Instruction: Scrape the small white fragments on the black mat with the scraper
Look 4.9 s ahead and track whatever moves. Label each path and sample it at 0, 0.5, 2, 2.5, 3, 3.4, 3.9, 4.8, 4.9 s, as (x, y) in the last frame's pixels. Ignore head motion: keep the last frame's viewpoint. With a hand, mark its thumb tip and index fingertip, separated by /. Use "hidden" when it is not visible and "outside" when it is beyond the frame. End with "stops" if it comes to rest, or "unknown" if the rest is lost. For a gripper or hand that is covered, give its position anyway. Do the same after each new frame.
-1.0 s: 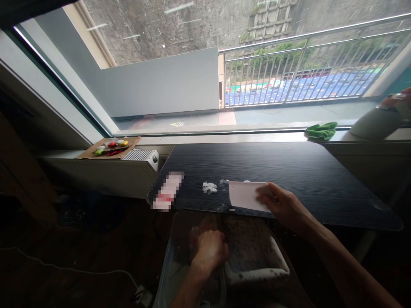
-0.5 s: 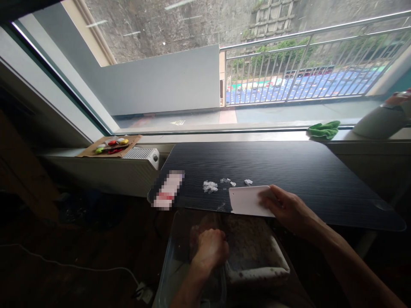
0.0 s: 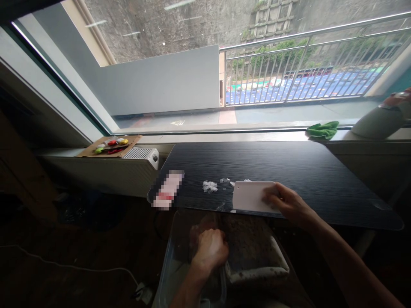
white plastic scraper: (256, 197) (256, 199) (252, 197) (250, 199) (242, 191) (239, 191) (235, 194) (260, 181) (247, 181)
clear plastic container: (194, 264) (194, 262) (221, 260) (221, 261) (221, 261) (217, 260) stops
left hand: (222, 243)/(222, 245) (220, 243)/(221, 244) (251, 258)/(248, 255) (250, 257)/(248, 254) (251, 258)/(247, 255) (247, 253)/(244, 251) stops
right hand: (265, 195)/(265, 197) (264, 197)/(263, 197) (261, 195)/(260, 195) (258, 198)/(256, 197) (251, 190)/(250, 191) (248, 191)/(248, 192) (243, 193)/(245, 195) (269, 185)/(270, 183) (254, 184)/(254, 181)

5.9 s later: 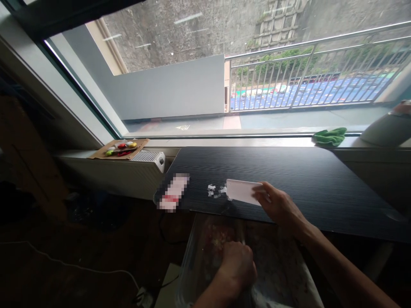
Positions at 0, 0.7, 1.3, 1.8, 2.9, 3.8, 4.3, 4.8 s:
white plastic scraper: (247, 192) (261, 196) (276, 206) (278, 209) (271, 184) (269, 187) (269, 191) (272, 197)
clear plastic container: (218, 266) (214, 267) (202, 268) (200, 266) (212, 265) (212, 267) (210, 266) (198, 265)
left hand: (251, 264)/(245, 260) (248, 264)/(245, 262) (232, 248)/(233, 249) (230, 247)/(232, 249) (248, 261)/(244, 260) (247, 260)/(244, 260) (244, 258)/(242, 259) (227, 245)/(228, 249)
right hand: (256, 193)/(254, 191) (271, 198)/(272, 197) (287, 206)/(286, 207) (287, 208)/(285, 207) (283, 185)/(284, 188) (281, 187)/(279, 185) (278, 189)/(277, 189) (280, 196)/(279, 194)

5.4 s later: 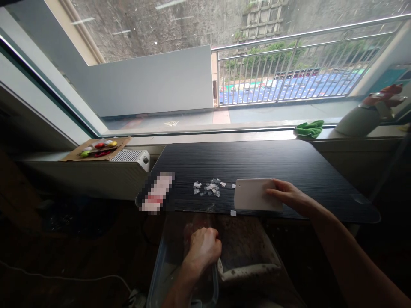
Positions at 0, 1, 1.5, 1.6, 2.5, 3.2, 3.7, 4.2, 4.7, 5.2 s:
white plastic scraper: (257, 194) (251, 183) (253, 189) (253, 190) (249, 195) (247, 197) (239, 182) (230, 184) (231, 189) (230, 190)
clear plastic container: (186, 264) (186, 265) (186, 265) (186, 265) (186, 266) (187, 266) (199, 263) (200, 264) (201, 264) (197, 264)
left hand: (214, 241)/(217, 244) (215, 242)/(217, 245) (214, 242)/(217, 245) (214, 242)/(217, 245) (213, 242)/(216, 244) (214, 242)/(216, 244) (232, 253)/(230, 251) (234, 254)/(231, 252) (233, 254)/(230, 252) (228, 250)/(226, 249)
right hand: (263, 193)/(261, 189) (261, 183)/(260, 182) (259, 187)/(258, 185) (259, 189)/(259, 186) (255, 192)/(252, 189) (252, 194)/(252, 193) (248, 181)/(248, 182) (237, 183)/(238, 183) (238, 188)/(238, 188) (237, 188)/(238, 188)

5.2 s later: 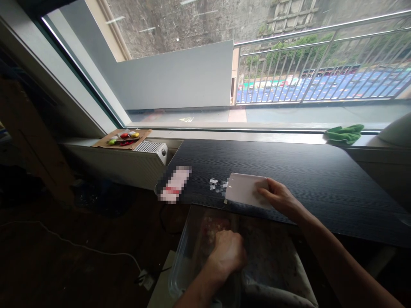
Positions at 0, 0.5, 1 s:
clear plastic container: (208, 258) (197, 258) (192, 257)
left hand: (241, 250)/(238, 249) (225, 242)/(226, 244) (218, 239)/(220, 242)

